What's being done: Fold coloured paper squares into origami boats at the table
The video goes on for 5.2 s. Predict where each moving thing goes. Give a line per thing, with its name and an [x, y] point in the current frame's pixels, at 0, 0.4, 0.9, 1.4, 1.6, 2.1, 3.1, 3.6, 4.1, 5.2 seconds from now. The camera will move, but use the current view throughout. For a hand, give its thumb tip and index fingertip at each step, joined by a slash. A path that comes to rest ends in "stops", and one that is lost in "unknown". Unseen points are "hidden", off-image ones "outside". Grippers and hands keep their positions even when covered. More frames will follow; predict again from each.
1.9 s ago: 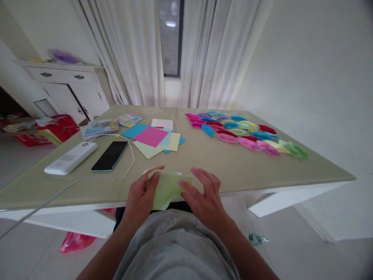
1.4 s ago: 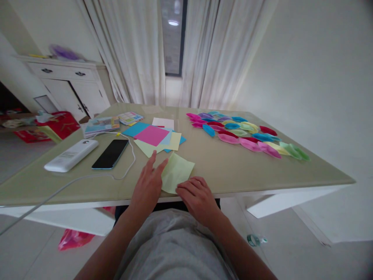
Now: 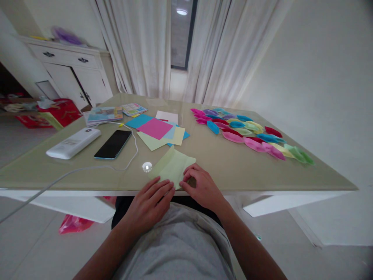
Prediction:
light green origami paper: [174, 167] [174, 167] [174, 167] [175, 167] [174, 168] [180, 169] [176, 177] [173, 183] [174, 185] [177, 173]
left hand: [168, 196]/[176, 191] [171, 194]/[178, 189] [168, 192]/[178, 188] [169, 193]/[178, 188] [168, 193]/[177, 189] [164, 192]/[173, 188] [172, 200]/[172, 213] [176, 205]/[169, 229] [177, 209]/[172, 227] [184, 197]/[189, 190]
right hand: [183, 183]/[184, 183] [183, 184]/[184, 183] [184, 187]/[180, 187] [187, 196]/[180, 183] [188, 196]/[182, 182] [183, 193]/[180, 189] [184, 198]/[179, 191] [185, 208]/[184, 216] [189, 204]/[188, 216] [195, 184]/[195, 184]

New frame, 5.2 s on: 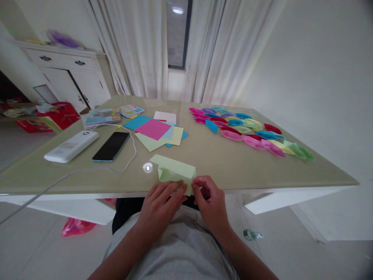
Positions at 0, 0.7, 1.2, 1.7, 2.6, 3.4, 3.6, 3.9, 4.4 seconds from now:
left hand: [183, 197]/[188, 189] [175, 185]/[176, 186] [175, 183]/[174, 185] [174, 182]/[173, 185] [174, 185]/[175, 184] [173, 190]/[177, 188] [171, 194]/[181, 189] [168, 197]/[176, 190] [162, 196]/[168, 186]
right hand: [193, 184]/[193, 184] [188, 195]/[183, 189] [189, 196]/[182, 188] [191, 197]/[183, 188] [188, 198]/[182, 190] [183, 195]/[179, 187] [186, 195]/[179, 187] [187, 195]/[179, 187] [201, 189]/[189, 182]

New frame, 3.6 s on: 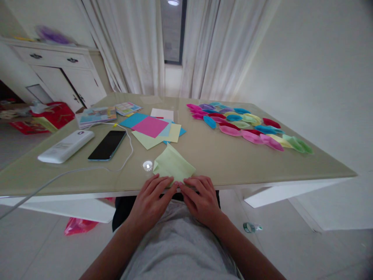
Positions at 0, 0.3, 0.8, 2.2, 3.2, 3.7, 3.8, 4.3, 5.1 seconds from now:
left hand: [169, 191]/[179, 185] [167, 194]/[174, 187] [160, 193]/[166, 183] [172, 196]/[182, 187] [180, 195]/[186, 185] [182, 196]/[187, 185] [182, 195]/[187, 184] [182, 194]/[188, 184] [164, 187]/[168, 176]
right hand: [184, 191]/[177, 184] [186, 191]/[178, 184] [199, 185]/[187, 178] [186, 177]/[188, 178] [186, 177]/[188, 177] [188, 176]/[188, 176] [188, 176]/[188, 177] [190, 188]/[181, 179] [187, 188]/[185, 179]

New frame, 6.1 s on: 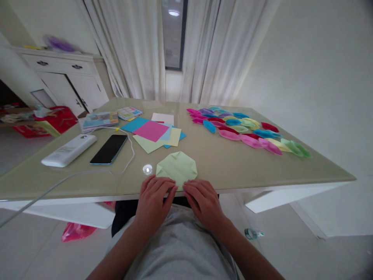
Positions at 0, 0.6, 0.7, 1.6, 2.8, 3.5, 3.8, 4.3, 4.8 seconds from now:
light green origami paper: [177, 170] [176, 169] [176, 170] [176, 169] [173, 175] [172, 189] [174, 198] [178, 205] [180, 205]
left hand: [174, 186]/[176, 188] [173, 192]/[177, 189] [171, 192]/[177, 190] [176, 188]/[177, 190] [165, 194]/[163, 178] [156, 196]/[154, 204] [155, 202]/[156, 210] [155, 206]/[157, 206] [157, 207]/[160, 200]
right hand: [186, 193]/[182, 189] [186, 195]/[179, 189] [186, 196]/[179, 189] [188, 199]/[179, 189] [190, 192]/[183, 189] [191, 188]/[191, 190] [190, 187]/[189, 189] [194, 194]/[194, 197] [198, 195]/[198, 196]

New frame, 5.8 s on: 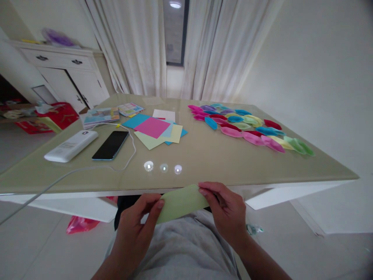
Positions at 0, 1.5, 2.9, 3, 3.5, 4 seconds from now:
light green origami paper: [182, 202] [190, 207] [187, 204] [190, 205] [178, 190] [176, 197]
left hand: [161, 203]/[162, 205] [188, 218]/[191, 231] [185, 214]/[182, 240] [188, 216]/[185, 240] [179, 203]/[173, 221] [173, 202]/[171, 212]
right hand: [204, 190]/[198, 187] [190, 194]/[168, 207] [192, 198]/[182, 198] [192, 192]/[177, 199] [180, 231]/[176, 211] [192, 191]/[190, 181]

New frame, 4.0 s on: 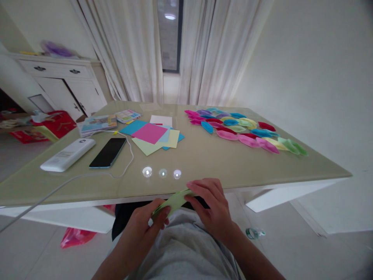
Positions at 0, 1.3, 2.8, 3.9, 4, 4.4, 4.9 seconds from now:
light green origami paper: [174, 202] [173, 184] [172, 177] [173, 184] [173, 185] [175, 180] [177, 176]
left hand: [171, 208]/[169, 218] [161, 194]/[162, 181] [164, 196]/[170, 192] [161, 178]/[161, 175] [162, 179]/[162, 177] [157, 194]/[166, 187] [164, 194]/[169, 192]
right hand: [189, 195]/[186, 186] [184, 198]/[179, 186] [182, 193]/[176, 178] [188, 176]/[188, 179] [187, 176]/[187, 173] [177, 195]/[178, 182] [177, 193]/[173, 192]

